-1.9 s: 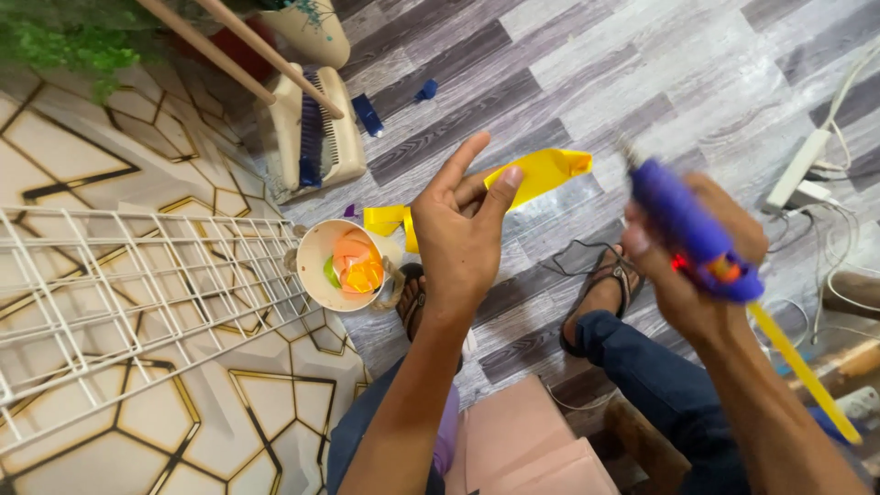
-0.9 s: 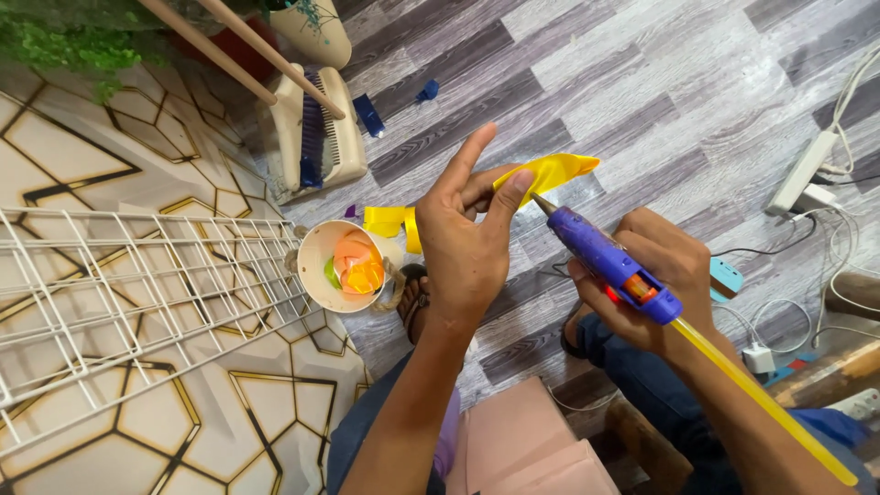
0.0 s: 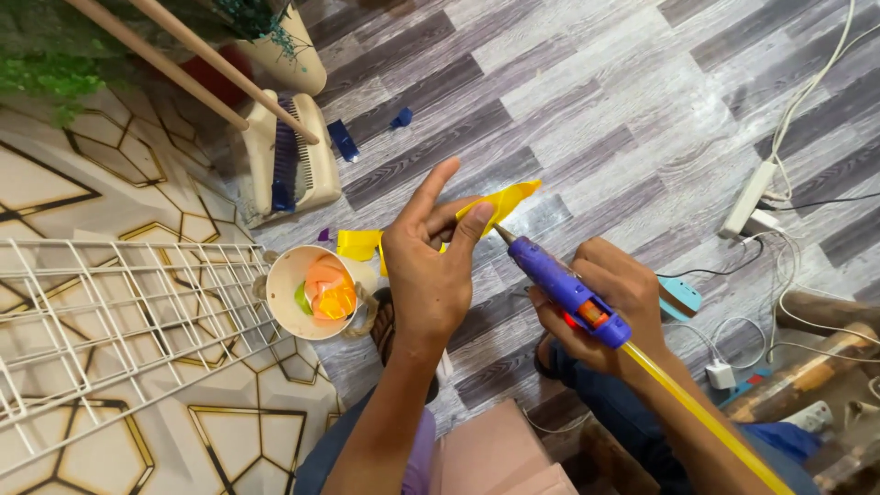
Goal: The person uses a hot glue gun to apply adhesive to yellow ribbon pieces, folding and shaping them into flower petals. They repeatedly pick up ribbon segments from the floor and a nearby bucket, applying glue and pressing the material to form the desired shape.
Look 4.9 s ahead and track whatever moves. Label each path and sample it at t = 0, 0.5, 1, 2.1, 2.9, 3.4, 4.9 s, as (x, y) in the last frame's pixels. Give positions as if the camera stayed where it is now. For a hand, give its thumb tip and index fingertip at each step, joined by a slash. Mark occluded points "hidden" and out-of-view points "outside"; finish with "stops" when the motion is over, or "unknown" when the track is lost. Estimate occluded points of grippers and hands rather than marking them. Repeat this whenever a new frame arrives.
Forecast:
purple hot glue gun: (565, 290) (662, 206) (576, 296) (559, 278) (683, 215) (679, 218) (591, 296)
yellow ribbon piece: (500, 203) (533, 230) (505, 204) (498, 209) (573, 230) (568, 235) (515, 205)
left hand: (488, 203)/(450, 157) (515, 217)/(485, 173) (485, 201)/(446, 159) (488, 205)/(453, 162) (548, 239)/(533, 197) (557, 252)/(533, 206) (493, 220)/(449, 162)
right hand: (536, 294)/(576, 308) (582, 234)/(608, 223) (549, 301)/(548, 299) (545, 294)/(557, 302) (597, 225)/(627, 235) (596, 238)/(619, 241) (549, 293)/(567, 305)

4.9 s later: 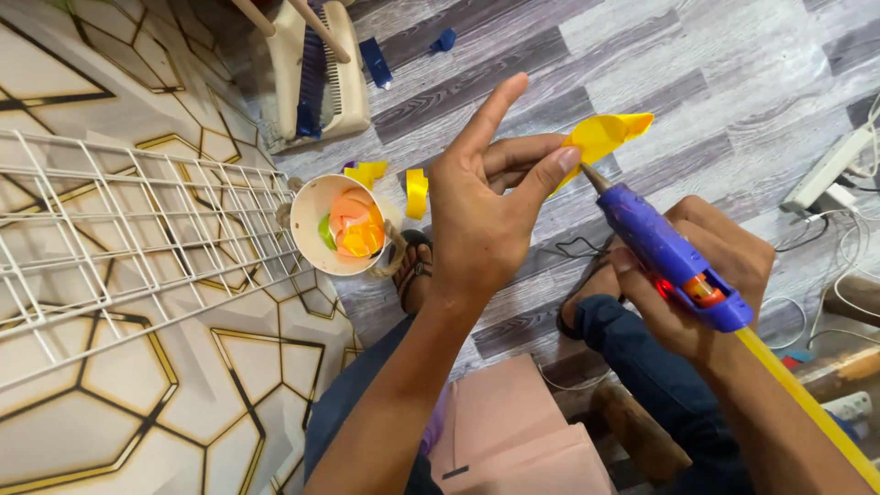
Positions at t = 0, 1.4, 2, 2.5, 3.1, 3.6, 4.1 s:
purple hot glue gun: (670, 257) (733, 209) (777, 211) (764, 196) (687, 190) (690, 208) hidden
yellow ribbon piece: (602, 136) (634, 144) (669, 171) (670, 177) (546, 166) (428, 219) (357, 251)
left hand: (576, 152)/(522, 77) (606, 173)/(571, 127) (637, 202)/(600, 142) (644, 207)/(602, 137) (527, 192)/(483, 118) (406, 214)/(392, 189) (301, 186)/(291, 189)
right hand: (617, 249)/(637, 264) (600, 227)/(660, 220) (642, 213)/(699, 224) (642, 218)/(700, 219) (600, 228)/(633, 219) (600, 233)/(638, 232) (687, 351)/(695, 351)

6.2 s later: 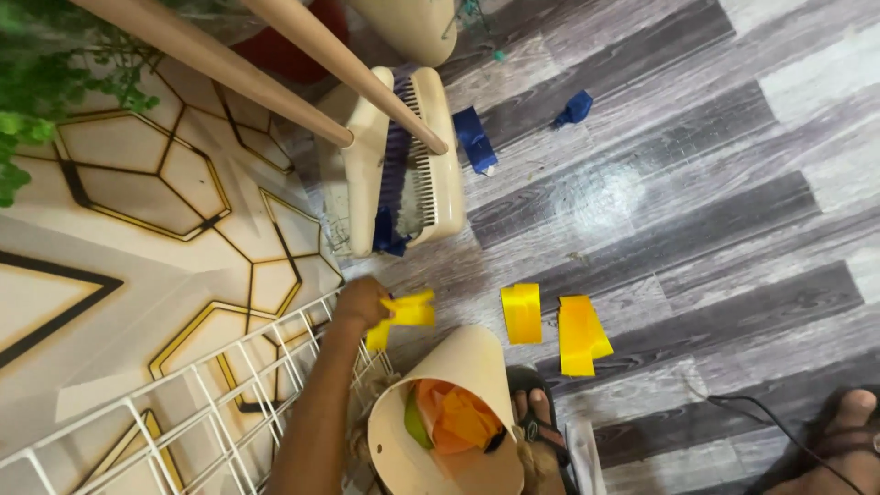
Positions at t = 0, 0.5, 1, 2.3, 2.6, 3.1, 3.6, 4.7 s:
yellow ribbon piece: (407, 311) (642, 321) (648, 355) hidden hidden hidden hidden outside
yellow ribbon piece: (381, 330) (564, 327) (587, 339) hidden hidden hidden outside outside
left hand: (393, 311)/(386, 300) (575, 311)/(560, 288) (599, 329)/(578, 323) outside unknown

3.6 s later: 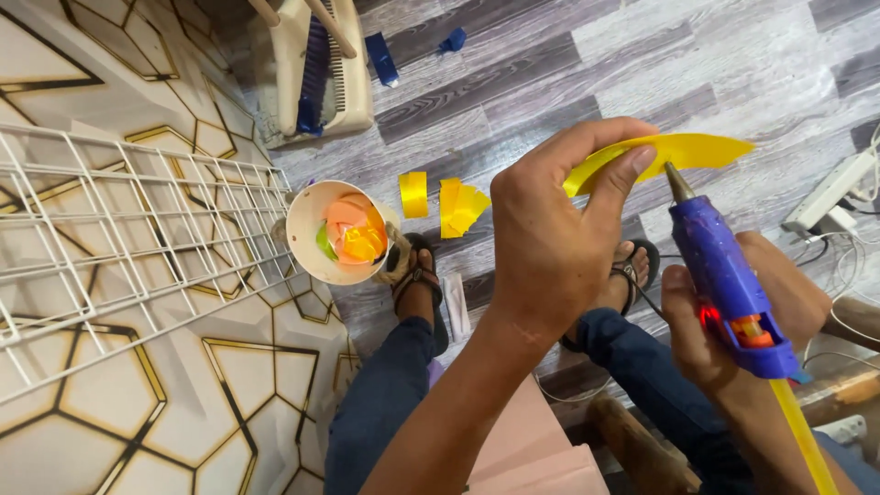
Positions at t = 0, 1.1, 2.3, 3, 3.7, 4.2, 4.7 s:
purple hot glue gun: (729, 286) (797, 177) (812, 175) (777, 185) (786, 191) (778, 209) (758, 206)
yellow ribbon piece: (660, 151) (672, 198) (686, 207) (642, 193) (647, 208) (638, 216) (624, 205)
left hand: (646, 148)/(652, 136) (658, 180)/(659, 171) (678, 191)/(676, 178) (666, 190)/(670, 183) (686, 206)/(683, 192) (680, 193)/(679, 183) (669, 192)/(656, 156)
right hand: (679, 260)/(688, 270) (730, 207)/(729, 186) (780, 200)/(746, 205) (683, 218)/(703, 210) (688, 204)/(712, 209) (670, 235)/(700, 233) (664, 221)/(684, 197)

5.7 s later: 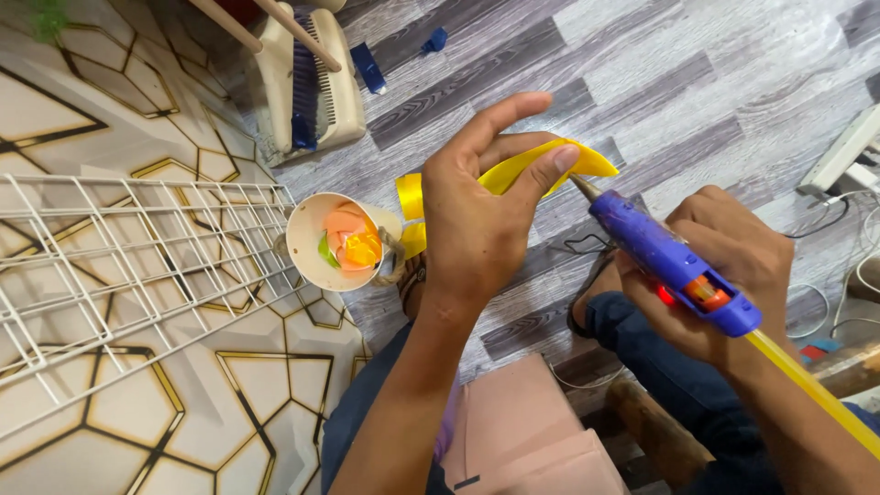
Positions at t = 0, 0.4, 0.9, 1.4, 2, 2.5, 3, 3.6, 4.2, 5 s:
purple hot glue gun: (670, 261) (669, 261) (750, 159) (743, 172) (752, 178) (767, 176) (793, 231) (685, 263) (674, 270) (827, 185)
yellow ribbon piece: (550, 162) (550, 161) (590, 191) (596, 196) (598, 205) (602, 201) (590, 149) (605, 153) (606, 155) (648, 180)
left hand: (575, 150)/(549, 100) (573, 147)/(545, 98) (614, 176)/(595, 124) (639, 189)/(617, 131) (639, 191)/(607, 117) (640, 187)/(605, 106) (558, 147)/(565, 140) (572, 145)/(575, 135) (577, 151)/(582, 143) (578, 156)/(615, 181)
right hand: (626, 247)/(670, 281) (621, 247)/(661, 277) (671, 195)/(675, 188) (641, 208)/(672, 202) (643, 209)/(680, 212) (644, 212)/(700, 216) (696, 231)/(704, 212) (627, 247)/(648, 254) (622, 258)/(647, 270) (696, 195)/(729, 211)

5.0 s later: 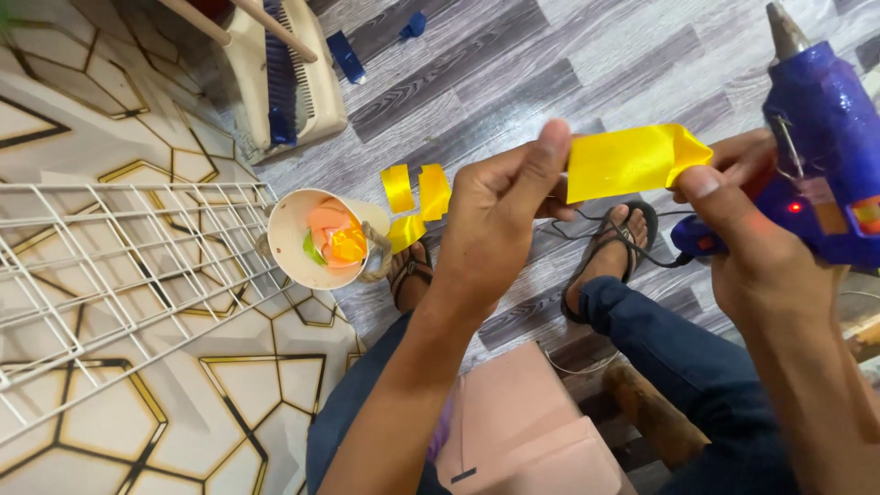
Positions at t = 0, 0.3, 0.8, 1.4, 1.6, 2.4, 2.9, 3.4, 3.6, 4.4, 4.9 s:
purple hot glue gun: (822, 158) (825, 157) (823, 164) (816, 167) (762, 228) (688, 247) (683, 244) (711, 206) (749, 208) (782, 157) (798, 146)
yellow ribbon piece: (635, 161) (650, 158) (644, 166) (657, 176) (613, 138) (593, 115) (600, 116) (626, 116) (664, 131) (674, 142) (685, 135)
left hand: (558, 139)/(600, 163) (611, 181)/(615, 146) (622, 190)/(608, 160) (617, 198)/(614, 138) (574, 165)/(554, 95) (559, 153)/(518, 67) (557, 149)/(512, 62) (587, 168)/(567, 115) (619, 181)/(606, 130) (632, 188)/(624, 133) (643, 194)/(632, 117)
right hand: (686, 175)/(721, 189) (689, 174)/(721, 192) (687, 185)/(717, 200) (694, 187)/(715, 174) (682, 216)/(704, 202) (628, 224)/(660, 257) (628, 229)/(657, 250) (593, 197)/(652, 202) (627, 204)/(677, 209) (644, 188)/(703, 181) (651, 182)/(718, 175)

